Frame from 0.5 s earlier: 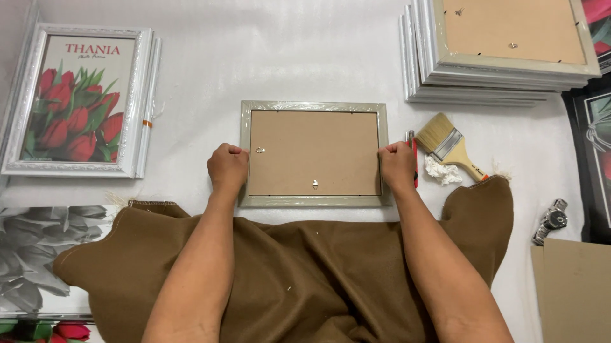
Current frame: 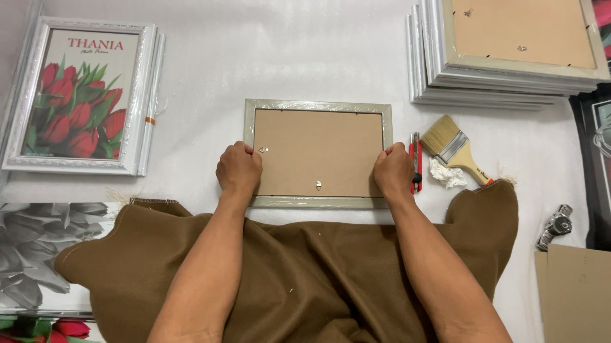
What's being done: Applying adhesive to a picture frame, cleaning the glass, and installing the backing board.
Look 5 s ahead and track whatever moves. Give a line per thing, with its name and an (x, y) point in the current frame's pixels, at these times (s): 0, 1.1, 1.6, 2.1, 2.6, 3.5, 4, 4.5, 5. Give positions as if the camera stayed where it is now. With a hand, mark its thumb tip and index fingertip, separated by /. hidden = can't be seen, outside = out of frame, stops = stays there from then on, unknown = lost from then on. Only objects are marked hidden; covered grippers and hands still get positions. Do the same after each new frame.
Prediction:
left hand: (252, 157)/(251, 157) (252, 155)/(251, 158) (266, 190)/(263, 185) (270, 200)/(266, 199) (267, 198)/(266, 199) (281, 195)/(271, 183) (283, 122)/(277, 109) (279, 121)/(276, 112) (278, 121)/(276, 119)
right hand: (384, 155)/(386, 157) (385, 156)/(386, 158) (362, 196)/(362, 195) (365, 204)/(362, 205) (366, 206)/(362, 207) (354, 196)/(359, 193) (344, 133)/(357, 113) (339, 126)/(351, 116) (350, 121)/(352, 120)

